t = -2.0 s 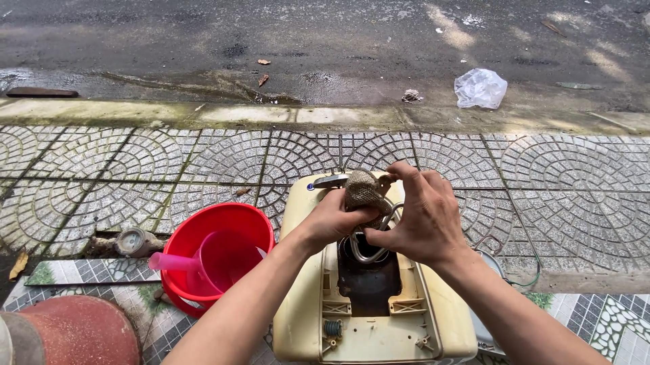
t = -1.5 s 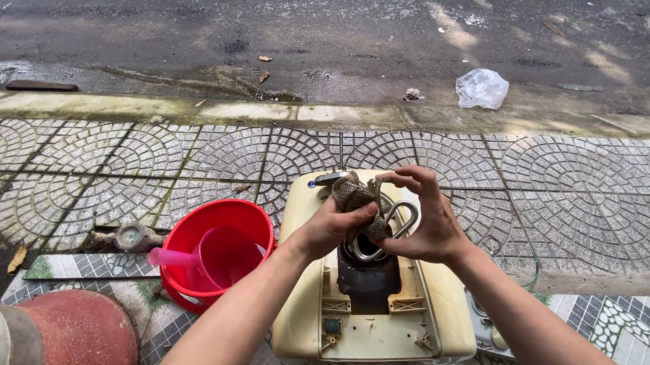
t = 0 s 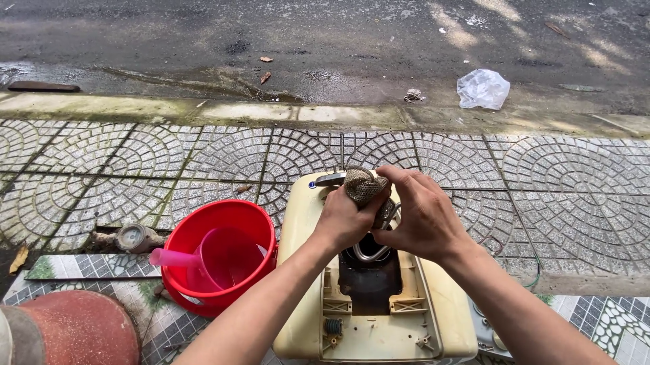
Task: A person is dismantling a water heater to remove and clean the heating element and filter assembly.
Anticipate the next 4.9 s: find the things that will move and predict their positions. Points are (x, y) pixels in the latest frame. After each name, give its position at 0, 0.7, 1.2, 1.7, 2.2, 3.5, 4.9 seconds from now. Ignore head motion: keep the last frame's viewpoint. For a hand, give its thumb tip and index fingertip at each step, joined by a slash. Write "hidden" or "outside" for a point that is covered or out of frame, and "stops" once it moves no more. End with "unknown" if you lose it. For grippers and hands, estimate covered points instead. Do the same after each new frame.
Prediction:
flat metal bracket with holes: (385, 211) (392, 188) (381, 211) (378, 213) (375, 217) (383, 184) (389, 190)
left hand: (393, 196)/(376, 205) (390, 200)/(375, 208) (385, 175)/(379, 188) (387, 184)/(381, 191) (381, 187)/(374, 189) (399, 208)/(385, 200) (390, 196)/(376, 203)
right hand: (372, 224)/(379, 166) (373, 216)/(399, 152) (376, 232)/(395, 167) (371, 233)/(394, 169) (376, 236)/(401, 166) (370, 225)/(388, 164) (367, 225)/(383, 162)

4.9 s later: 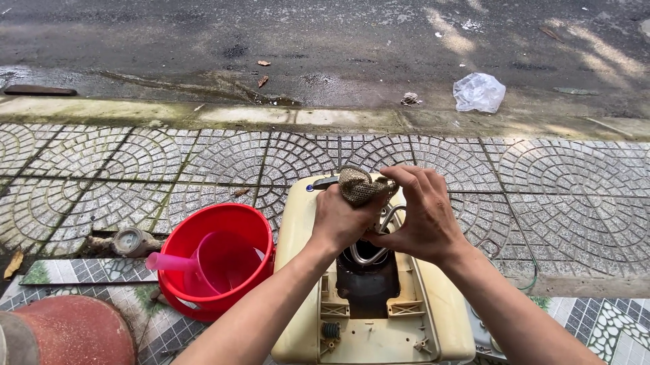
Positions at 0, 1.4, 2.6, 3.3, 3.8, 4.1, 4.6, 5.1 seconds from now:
metallic mesh scouring cloth: (360, 187) (366, 183) (342, 184) (357, 203) (362, 201) (359, 205) (346, 224) (345, 228)
flat metal bracket with holes: (387, 193) (390, 200) (365, 215) (397, 192) (385, 210) (385, 203) (365, 226) (365, 225)
left hand: (387, 199)/(374, 205) (389, 177)/(390, 194) (374, 186)/(367, 189) (381, 217)/(377, 207) (372, 197)/(382, 190) (383, 225)/(381, 210) (373, 242)/(360, 224) (362, 245)/(356, 225)
right hand: (365, 227)/(381, 165) (372, 217)/(401, 150) (360, 244)/(373, 168) (375, 231)/(390, 153) (372, 247)/(390, 153) (373, 245)/(394, 151) (374, 259)/(365, 195) (364, 259)/(366, 207)

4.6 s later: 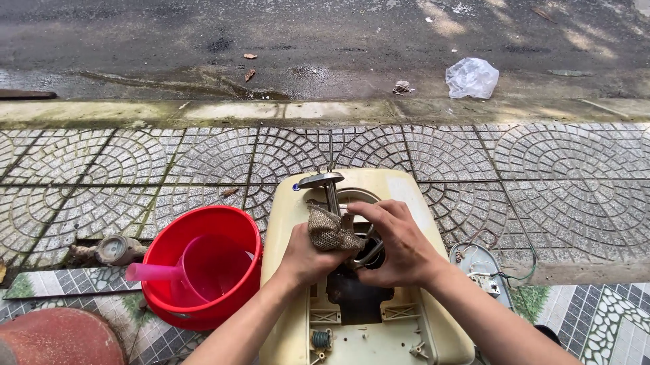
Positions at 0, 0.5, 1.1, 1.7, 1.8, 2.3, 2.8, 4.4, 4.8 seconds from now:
left hand: (359, 247)/(347, 229) (349, 250)/(342, 230) (339, 232)/(346, 226) (341, 240)/(345, 236) (341, 243)/(346, 236) (347, 231)/(339, 240) (345, 244)/(336, 240) (339, 237)/(341, 231) (342, 231)/(338, 239)
right hand: (362, 265)/(349, 200) (352, 265)/(350, 212) (350, 265)/(358, 209) (351, 264)/(348, 214) (349, 261)/(350, 212) (345, 258)/(350, 208) (357, 247)/(342, 208) (355, 324)/(372, 308) unknown

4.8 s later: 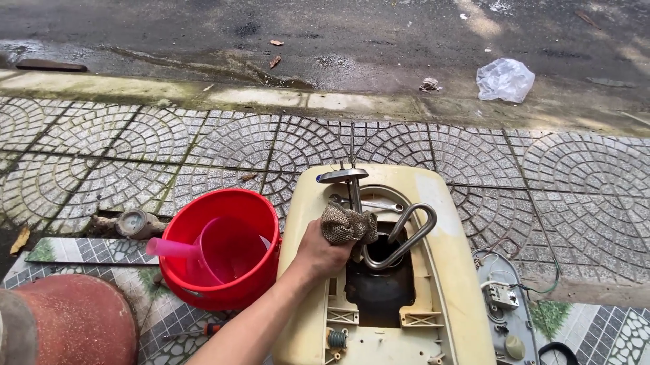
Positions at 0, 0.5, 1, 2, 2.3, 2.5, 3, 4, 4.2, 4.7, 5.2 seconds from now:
metallic mesh scouring cloth: (346, 225) (343, 221) (338, 224) (336, 185) (358, 189) (344, 177) (353, 181) (346, 179) (347, 188) (346, 182) (339, 185)
flat metal bracket with holes: (370, 229) (366, 225) (362, 228) (363, 210) (385, 179) (370, 208) (376, 209) (372, 184) (374, 196) (390, 200) (405, 194)
left hand: (362, 227)/(357, 235) (358, 227)/(355, 230) (349, 235)/(352, 227) (364, 186)/(366, 184) (386, 190)/(383, 185) (375, 181)/(374, 180) (381, 186)/(382, 191) (373, 179)/(370, 189) (380, 189)/(379, 185) (377, 192)/(365, 183) (354, 206)/(343, 205)

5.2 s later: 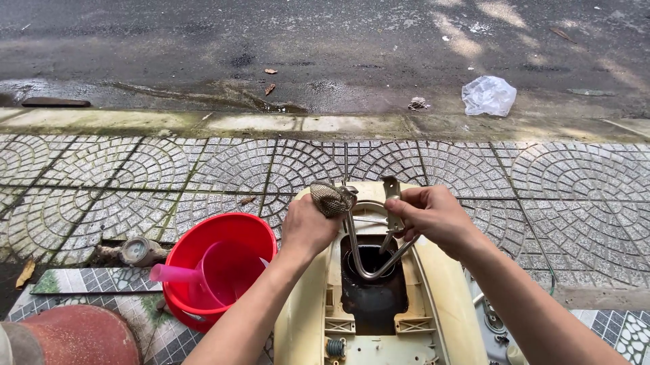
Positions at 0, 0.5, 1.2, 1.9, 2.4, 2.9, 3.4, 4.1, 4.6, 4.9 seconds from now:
metallic mesh scouring cloth: (331, 199) (332, 195) (360, 186) (358, 226) (362, 212) (370, 205) (350, 208) (368, 186) (344, 178) (323, 175)
flat metal bracket with holes: (393, 205) (393, 208) (366, 221) (372, 221) (384, 202) (385, 212) (371, 207) (374, 217) (367, 214) (383, 196)
left hand: (345, 218)/(336, 217) (332, 223)/(324, 198) (338, 197)/(337, 204) (368, 198)/(340, 204) (352, 187)/(361, 204) (381, 218)/(378, 202) (348, 182)/(353, 212) (368, 204)/(364, 176) (349, 190)/(349, 178) (317, 172)/(320, 158)
right hand: (386, 204)/(387, 214) (388, 208)/(388, 211) (373, 232)/(367, 227) (369, 228)/(364, 220) (381, 211)/(382, 188) (372, 236)/(379, 201) (374, 235)/(371, 194) (375, 236)/(373, 205) (380, 240)/(369, 207) (389, 221)/(385, 186)

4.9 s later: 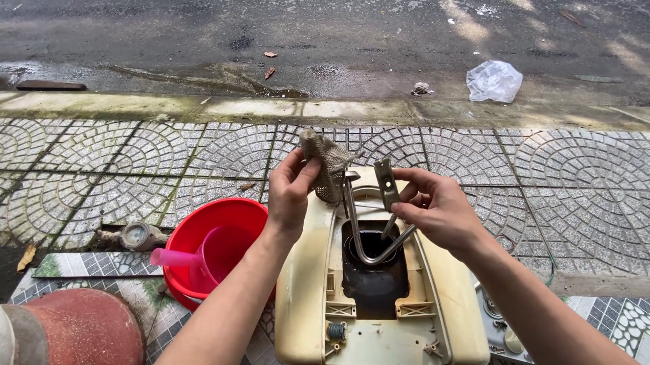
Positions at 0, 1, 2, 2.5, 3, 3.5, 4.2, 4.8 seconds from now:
metallic mesh scouring cloth: (326, 162) (339, 176) (379, 201) (377, 206) (384, 213) (372, 217) (378, 213) (380, 224)
flat metal bracket with holes: (387, 185) (378, 193) (377, 182) (390, 199) (401, 205) (394, 209) (395, 201) (406, 197)
left hand: (320, 159)/(323, 145) (343, 159)/(344, 159) (389, 196)/(383, 211) (385, 195)/(373, 220) (389, 212)/(374, 223) (379, 215)/(366, 226) (381, 212)/(371, 229) (391, 211)/(379, 235)
right hand: (392, 209)/(389, 174) (387, 218)/(378, 183) (382, 227)/(382, 185) (402, 209)/(387, 181) (403, 212)/(400, 191) (403, 213)/(402, 191) (400, 208)/(397, 186) (416, 202)/(412, 182)

